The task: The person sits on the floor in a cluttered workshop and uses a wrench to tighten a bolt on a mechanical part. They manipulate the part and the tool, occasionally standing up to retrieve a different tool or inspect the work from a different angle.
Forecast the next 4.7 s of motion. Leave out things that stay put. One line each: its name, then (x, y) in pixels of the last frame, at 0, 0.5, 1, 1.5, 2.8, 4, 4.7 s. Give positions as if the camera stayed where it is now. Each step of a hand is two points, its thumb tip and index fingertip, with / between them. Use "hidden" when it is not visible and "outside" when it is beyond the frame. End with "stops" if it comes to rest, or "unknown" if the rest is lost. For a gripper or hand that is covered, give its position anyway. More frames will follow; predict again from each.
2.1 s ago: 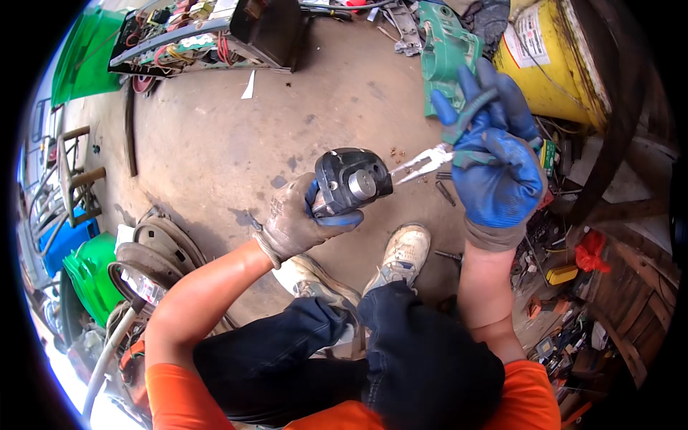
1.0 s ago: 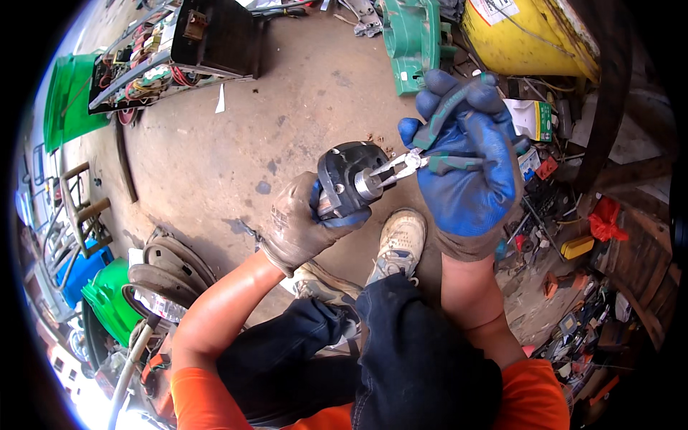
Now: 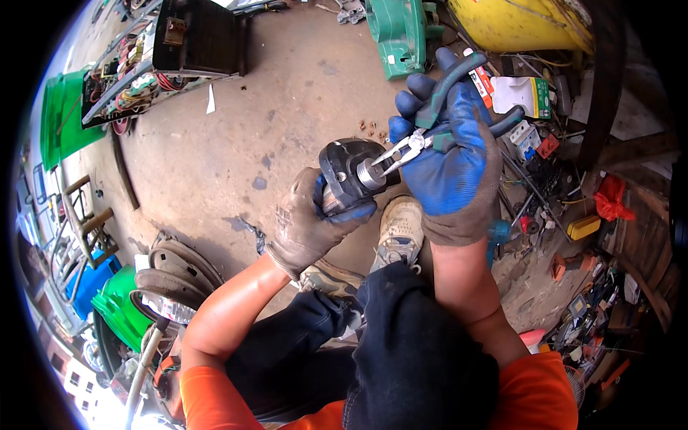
black planer cutter assembly with silver pulley: (350, 174) (353, 183) (348, 181) (343, 176) (331, 188) (324, 184) (324, 171)
green-handled needle-nose pliers: (436, 129) (445, 129) (436, 128) (413, 131) (427, 155) (489, 146) (489, 146)
left hand: (370, 209)/(336, 181) (370, 218)/(347, 192) (361, 209)/(349, 177) (355, 207)/(341, 190) (313, 174)/(297, 169) (330, 202)/(313, 200) (342, 192)/(334, 191)
right hand: (472, 91)/(446, 60) (475, 92)/(428, 62) (457, 97)/(420, 72) (424, 104)/(403, 92) (443, 137)/(416, 131) (479, 185)/(492, 169) (467, 192)/(478, 178)

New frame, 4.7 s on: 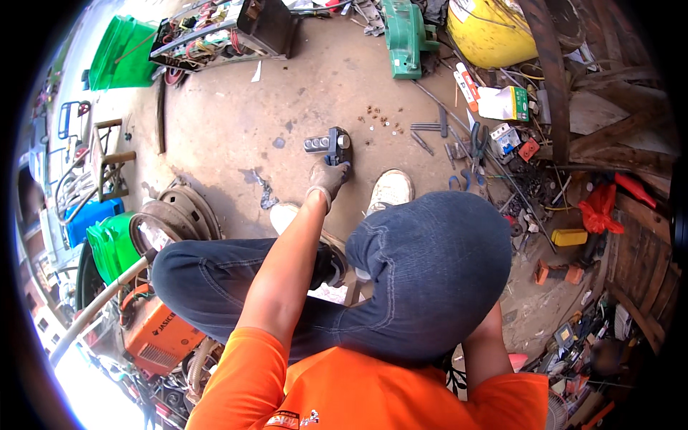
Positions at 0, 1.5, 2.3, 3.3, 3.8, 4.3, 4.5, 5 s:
black planer cutter assembly with silver pulley: (334, 146) (157, 100) (194, 74) (197, 74) (189, 79) (221, 78) (224, 76) (230, 77)
left hand: (346, 165)/(339, 166) (106, 112)/(136, 150) (200, 84)/(234, 59) (197, 136)/(237, 67) (204, 167)/(210, 112) (236, 192)/(229, 123) (245, 195)/(234, 99) (256, 196)/(229, 86)
right hand: (453, 180)/(466, 173) (232, 132)/(232, 118) (200, 118)/(219, 114) (234, 173)/(242, 135) (239, 185)/(245, 144) (264, 178)/(263, 149) (251, 179)/(254, 147) (256, 175)/(252, 150)

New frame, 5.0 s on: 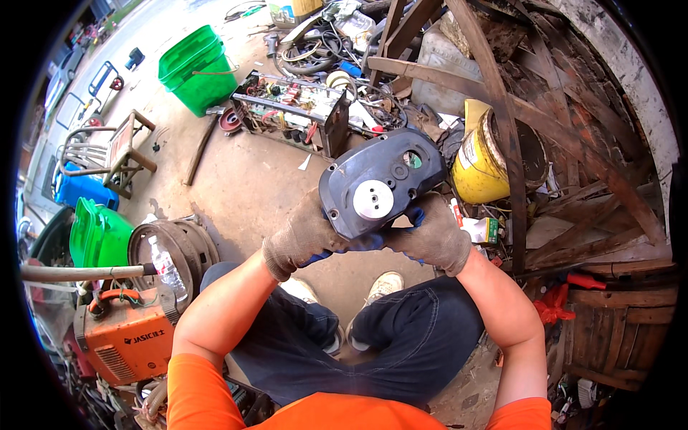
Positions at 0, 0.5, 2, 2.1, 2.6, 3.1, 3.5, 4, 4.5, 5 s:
black planer cutter assembly with silver pulley: (381, 182) (371, 174) (353, 187) (351, 188) (355, 188) (361, 195) (338, 184) (340, 179) (362, 194) (370, 204)
left hand: (374, 249)/(369, 183) (375, 224)/(378, 191) (347, 165)/(372, 179) (345, 168)/(371, 182) (352, 170)/(377, 182) (352, 166)/(376, 178) (318, 160)/(345, 164) (331, 168)/(347, 163) (358, 191)/(371, 192) (369, 213)/(372, 206)
right hand: (377, 238)/(373, 224) (378, 233)/(369, 216) (388, 183)/(372, 207) (388, 181)/(370, 206) (392, 181)/(374, 206) (395, 187)/(378, 209) (405, 159)/(383, 180) (555, 189)/(522, 171) (540, 211)/(519, 200) (481, 221)/(468, 201)

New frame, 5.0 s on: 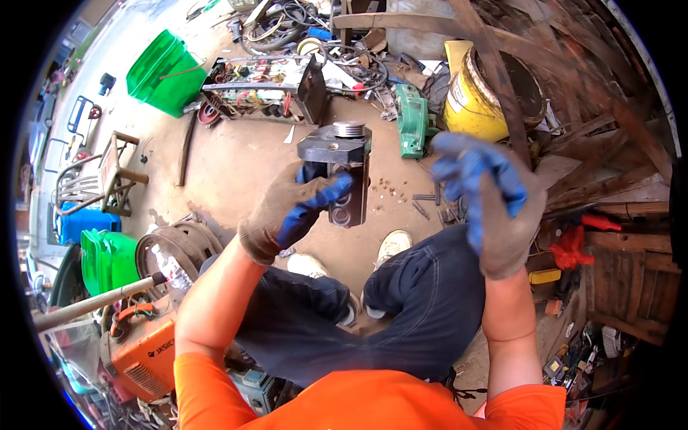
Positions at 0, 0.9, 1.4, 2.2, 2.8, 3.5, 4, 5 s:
black planer cutter assembly with silver pulley: (343, 167) (287, 161) (251, 390) outside hidden hidden hidden hidden
left hand: (341, 177)/(347, 169) (302, 168)/(297, 175) (243, 388)/(256, 376) outside unknown
right hand: (464, 165)/(446, 145) (329, 225)/(335, 230) (303, 377)/(304, 365) outside unknown

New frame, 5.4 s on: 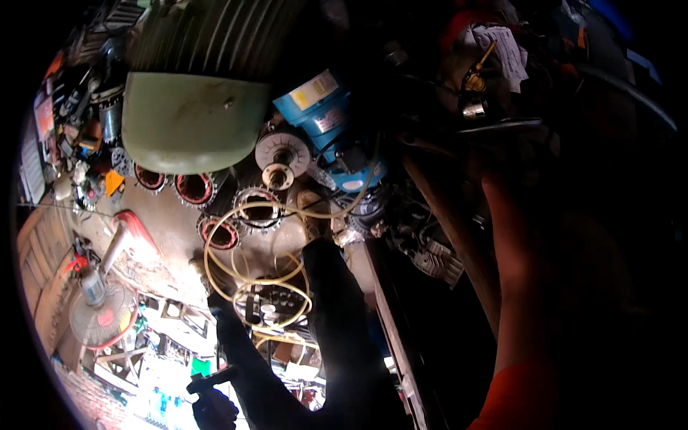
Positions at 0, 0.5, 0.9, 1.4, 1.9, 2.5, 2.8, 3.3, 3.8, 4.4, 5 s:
black planer cutter assembly with silver pulley: (212, 384) (209, 423) outside outside outside outside outside outside outside outside (170, 424)
large rusty adjustable wrench: hidden (405, 251) outside outside outside outside outside outside outside (151, 424) (160, 414)
left hand: (201, 390)/(212, 385) outside/(217, 424) outside outside outside outside outside outside outside outside (168, 425)/(165, 423)
right hand: (465, 158)/(465, 152) (416, 255)/(409, 227) outside outside outside outside outside outside outside outside/(148, 424) (162, 420)/(157, 412)

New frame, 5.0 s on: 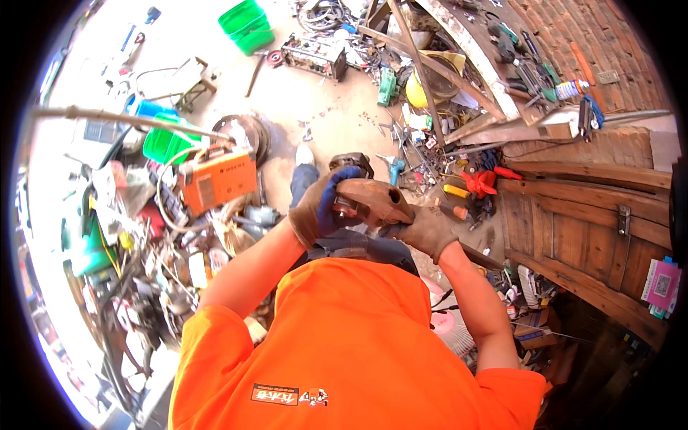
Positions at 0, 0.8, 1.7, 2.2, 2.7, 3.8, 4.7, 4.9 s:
black planer cutter assembly with silver pulley: (349, 177) (322, 98) (335, 110) stops
large rusty adjustable wrench: (385, 205) (334, 120) (335, 127) (337, 127) (336, 124) (331, 126) stops
left hand: (366, 221)/(369, 177) (322, 94)/(327, 98) (333, 108)/(335, 113) (332, 110)/(329, 114) (332, 110)/(330, 114) (329, 111)/(330, 114) (328, 104)/(333, 110) (326, 103)/(334, 108)
right hand: (386, 233)/(393, 213) (330, 125)/(338, 125) (335, 132)/(343, 132) (335, 134)/(344, 130) (333, 131)/(338, 121) stops

